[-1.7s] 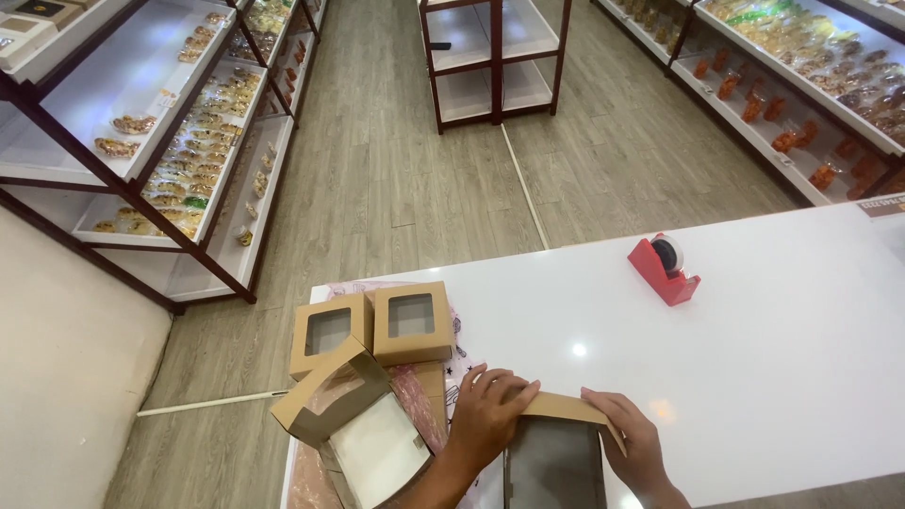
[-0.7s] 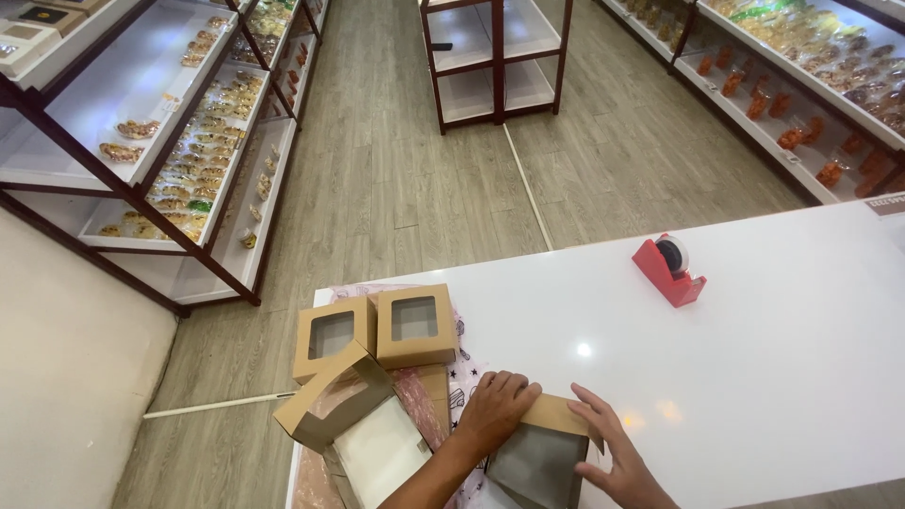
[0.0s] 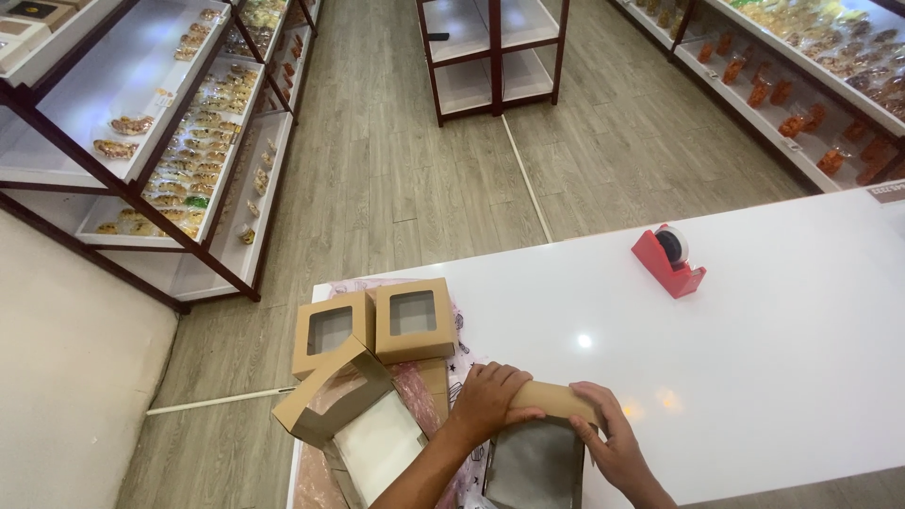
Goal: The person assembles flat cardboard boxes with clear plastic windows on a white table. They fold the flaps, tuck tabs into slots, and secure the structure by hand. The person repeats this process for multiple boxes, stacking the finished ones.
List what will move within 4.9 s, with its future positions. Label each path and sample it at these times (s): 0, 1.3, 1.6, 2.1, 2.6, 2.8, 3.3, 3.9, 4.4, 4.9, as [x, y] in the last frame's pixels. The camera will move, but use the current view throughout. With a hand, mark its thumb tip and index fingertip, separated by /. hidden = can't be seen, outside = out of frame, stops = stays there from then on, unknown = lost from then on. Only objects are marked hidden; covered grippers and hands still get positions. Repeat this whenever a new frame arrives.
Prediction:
brown cardboard box with clear window: [537, 443] [531, 397] [529, 406] [529, 414] [534, 405] [534, 415] [526, 407] [518, 408] [524, 401] [533, 410]
left hand: [543, 416]/[526, 382] [555, 401]/[556, 403] [552, 406]/[558, 400] [562, 422]/[567, 411] [540, 411]/[546, 403] [550, 416]/[554, 414] [571, 429]/[568, 408] [564, 431]/[562, 407] [568, 423]/[570, 415] [565, 421]/[565, 412]
right hand: [576, 418]/[572, 390] [575, 416]/[574, 411] [584, 420]/[598, 395] [581, 427]/[591, 393] [591, 420]/[591, 406] [584, 423]/[595, 395] [574, 429]/[589, 401] [571, 430]/[578, 395] [577, 420]/[587, 389] [574, 413]/[591, 385]

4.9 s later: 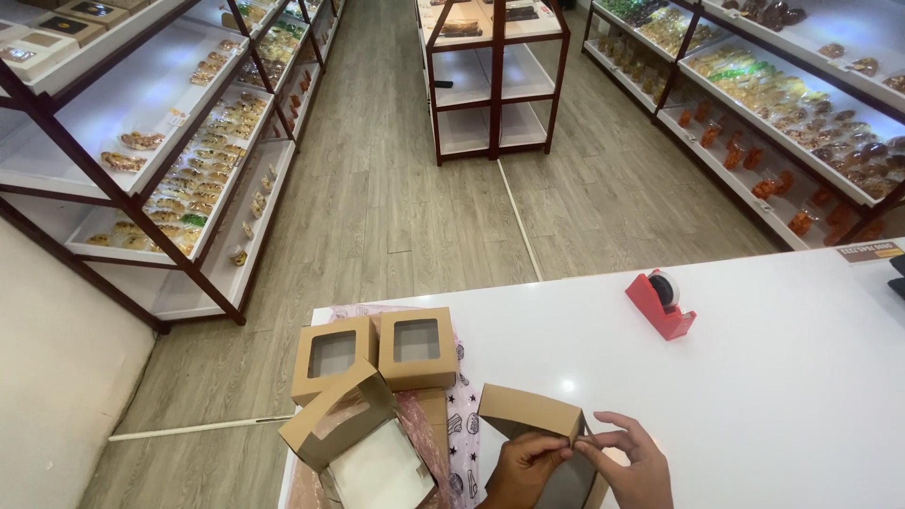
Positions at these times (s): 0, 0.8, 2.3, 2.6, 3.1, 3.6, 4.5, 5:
brown cardboard box with clear window: [537, 441] [537, 446] outside outside outside outside outside outside
left hand: [569, 453]/[569, 444] [580, 452]/[582, 434] outside outside outside outside outside outside
right hand: [578, 445]/[594, 418] [591, 445]/[596, 432] outside outside outside outside outside outside

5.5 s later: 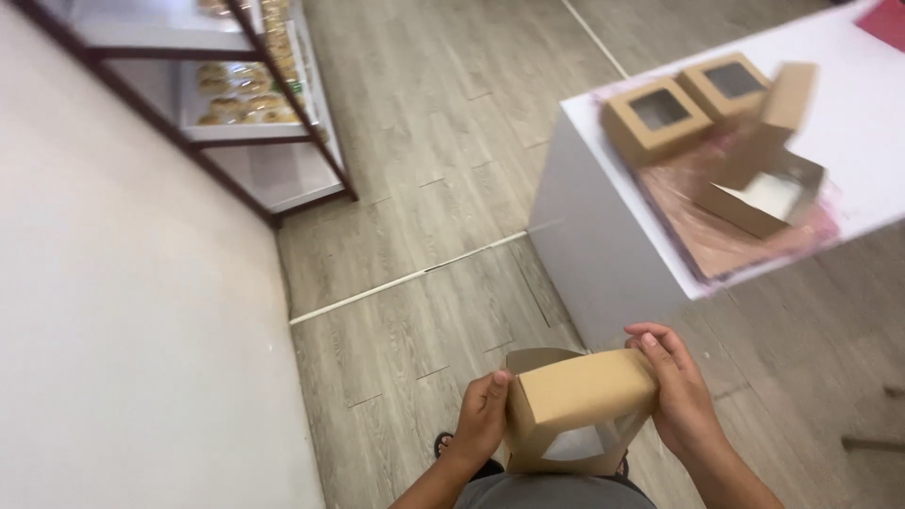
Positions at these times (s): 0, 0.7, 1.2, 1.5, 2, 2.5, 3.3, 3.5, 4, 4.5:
brown cardboard box with clear window: [574, 410] outside outside outside outside outside outside outside [890, 146] [897, 146]
left hand: [501, 373]/[503, 406] outside/[891, 331] [895, 242]/outside [899, 184]/outside outside/[865, 128] outside/[855, 109] [900, 90]/[837, 100] [882, 108]/[836, 120] [872, 112]/[822, 119] [874, 115]/[834, 120]
right hand: [645, 335]/[629, 335] outside outside outside outside outside outside outside/[899, 93] [885, 108]/[862, 128] [904, 105]/[879, 123]

